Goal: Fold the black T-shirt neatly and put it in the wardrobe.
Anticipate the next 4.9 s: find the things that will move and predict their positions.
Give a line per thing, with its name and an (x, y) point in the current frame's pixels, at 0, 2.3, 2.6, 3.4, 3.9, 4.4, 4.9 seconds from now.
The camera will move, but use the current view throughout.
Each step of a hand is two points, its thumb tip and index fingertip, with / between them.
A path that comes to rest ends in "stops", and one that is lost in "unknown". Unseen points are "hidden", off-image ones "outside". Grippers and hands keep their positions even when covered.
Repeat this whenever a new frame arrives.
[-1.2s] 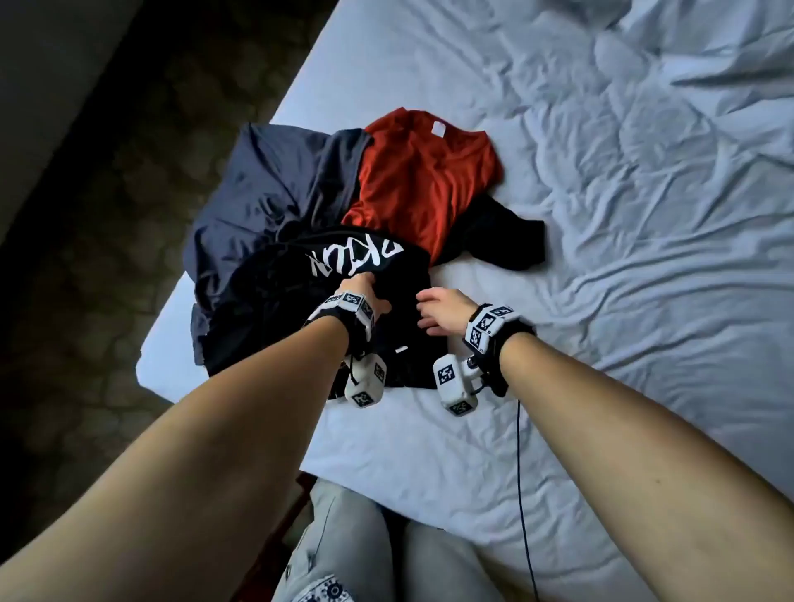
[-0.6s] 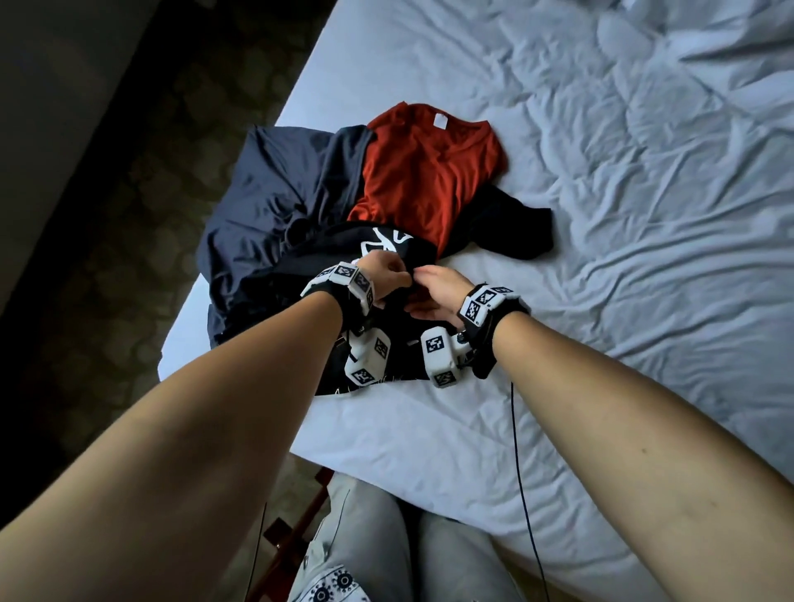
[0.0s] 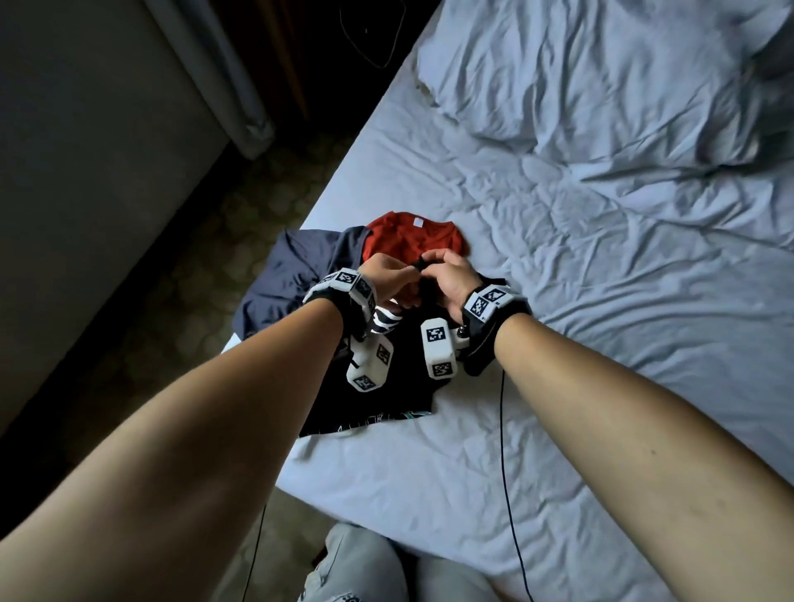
black printed T-shirt: (395, 370) (609, 471) (679, 523) outside (630, 485) (575, 418) (566, 419)
left hand: (417, 276)/(418, 289) (701, 22)/outside outside/(789, 245) outside (647, 286)/(624, 275) (563, 294)/(557, 295) (524, 409)/(519, 413)
right hand: (421, 279)/(417, 263) outside outside outside outside (706, 351)/(694, 362) (641, 464)/(627, 466)

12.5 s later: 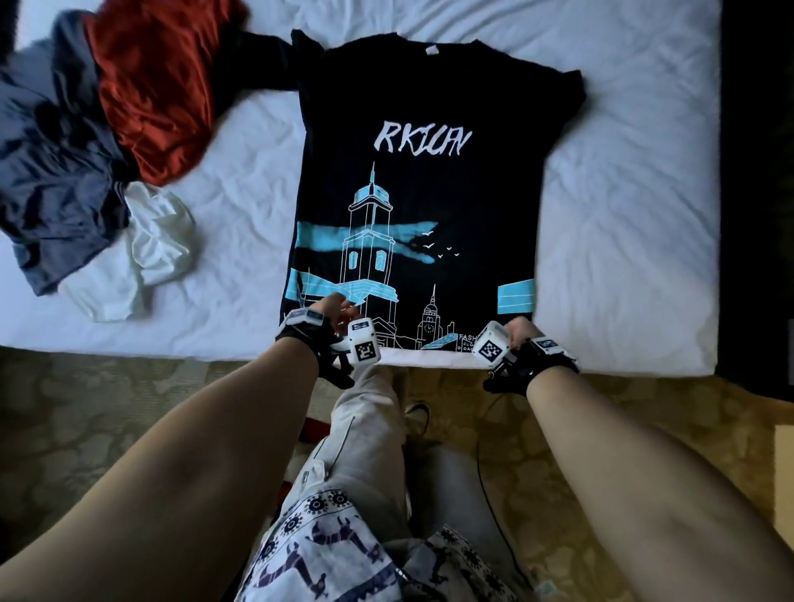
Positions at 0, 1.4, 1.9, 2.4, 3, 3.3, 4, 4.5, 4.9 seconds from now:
black printed T-shirt: (422, 199) (453, 196) (460, 181) (462, 180) (466, 181) (470, 180) (475, 180) (483, 187) (477, 195)
left hand: (341, 304)/(337, 305) (486, 99)/(489, 105) (505, 88)/(510, 94) (522, 89)/(530, 92) (532, 91)/(541, 95) (534, 95)/(541, 97) (546, 90)/(555, 89) (559, 92)/(560, 87) (564, 107)/(555, 96)
right hand: (507, 331)/(490, 334) (579, 110)/(585, 113) (588, 73)/(591, 81) (582, 96)/(588, 94) (589, 105)/(586, 101) (597, 100)/(596, 106) (600, 83)/(600, 98) (593, 136)/(621, 103) (599, 149)/(629, 110)

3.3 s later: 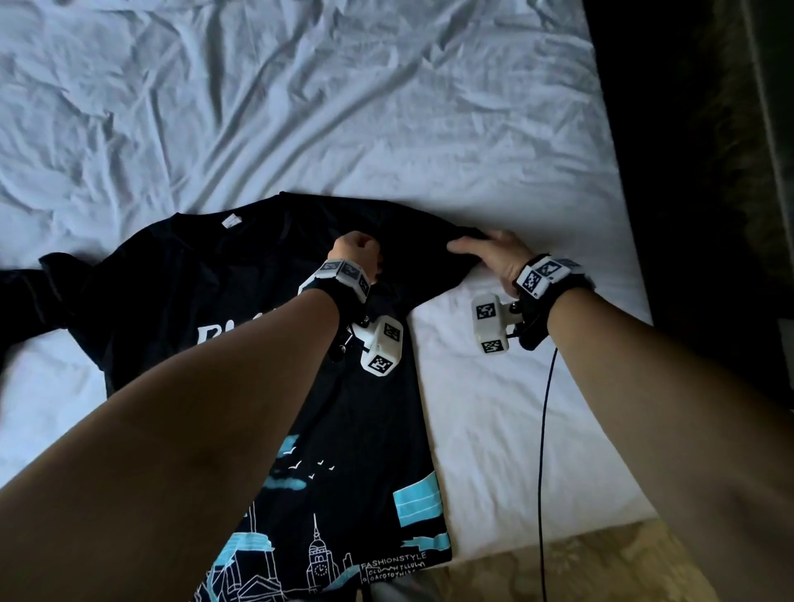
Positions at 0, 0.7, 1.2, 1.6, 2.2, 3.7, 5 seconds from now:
black printed T-shirt: (310, 395) (314, 399) (329, 400) (328, 404) (305, 413) (197, 424) (190, 424)
small plain black garment: (25, 304) (25, 304) (25, 304) (25, 304) (25, 304) (41, 295) (31, 311)
left hand: (372, 243)/(381, 246) (384, 236)/(393, 237) (399, 237)/(400, 229) (413, 251)/(403, 229) (360, 269)/(364, 267) outside/(13, 321) outside/(9, 319)
right hand: (445, 248)/(450, 246) (442, 227)/(459, 220) (456, 287)/(485, 223) (470, 295)/(499, 227) (455, 304)/(458, 252) (88, 333)/(102, 312) (94, 327)/(108, 311)

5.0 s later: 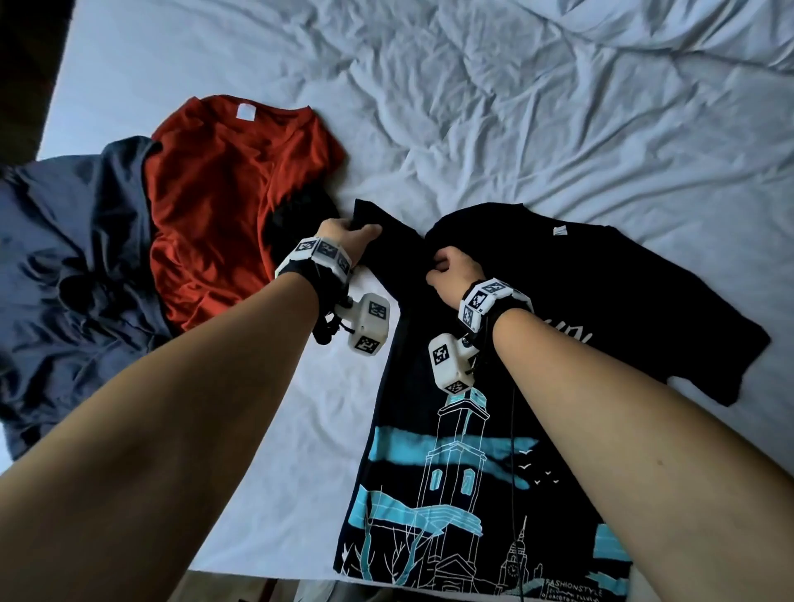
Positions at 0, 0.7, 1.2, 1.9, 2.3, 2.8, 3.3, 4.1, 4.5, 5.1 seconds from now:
black printed T-shirt: (502, 397) (499, 400) (499, 402) (498, 400) (502, 398) (506, 397) (500, 385) (437, 386) (437, 386) (450, 394)
left hand: (379, 222)/(372, 234) (367, 255)/(336, 212) (356, 225)/(359, 227) (330, 272)/(307, 277) (331, 270)/(321, 271) (377, 264)/(380, 218) (406, 277)/(407, 255) (629, 321)/(639, 316) (699, 317)/(719, 321) (720, 323)/(732, 325)
right hand: (430, 272)/(432, 261) (410, 286)/(412, 262) (407, 297)/(409, 266) (405, 302)/(403, 274) (408, 298)/(408, 277) (405, 252)/(397, 257) (479, 276)/(485, 249) (674, 345)/(661, 332) (766, 368)/(753, 367) (739, 358)/(732, 352)

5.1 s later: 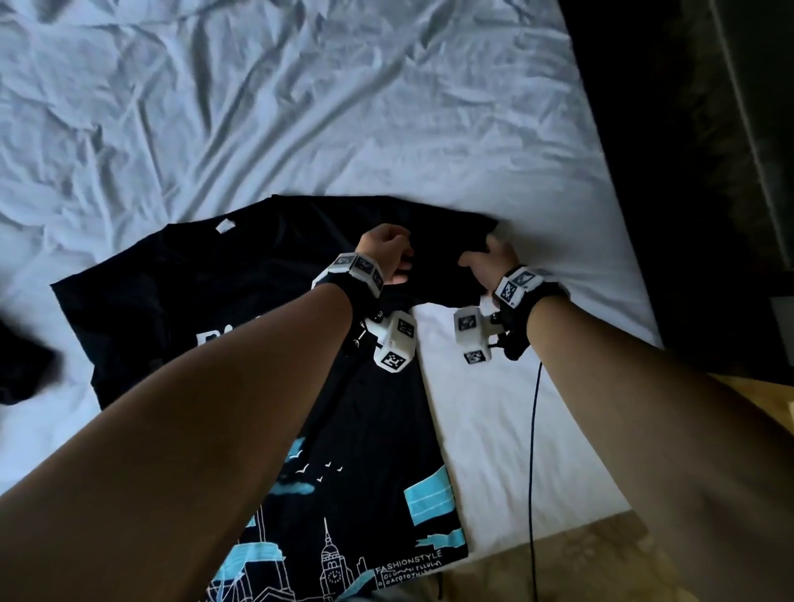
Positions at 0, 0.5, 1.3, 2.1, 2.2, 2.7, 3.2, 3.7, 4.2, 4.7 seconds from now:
black printed T-shirt: (328, 397) (321, 394) (292, 398) (292, 395) (289, 398) (262, 411) (247, 420) (222, 416) (221, 449) (207, 481)
left hand: (405, 240)/(414, 236) (383, 234)/(385, 238) (353, 243)/(368, 225) (363, 242)/(372, 231) (343, 238)/(354, 223) (236, 256)/(246, 230) (227, 277)/(235, 258) (279, 396)/(290, 402) (317, 479)/(328, 472) (310, 530)/(326, 536)
right hand: (455, 260)/(460, 254) (421, 235)/(406, 233) (409, 276)/(403, 278) (356, 308)/(369, 302) (331, 313)/(348, 303) (278, 317)/(284, 321) (289, 328)/(283, 334) (364, 432)/(369, 436) (402, 520)/(397, 499) (329, 595)/(324, 537)

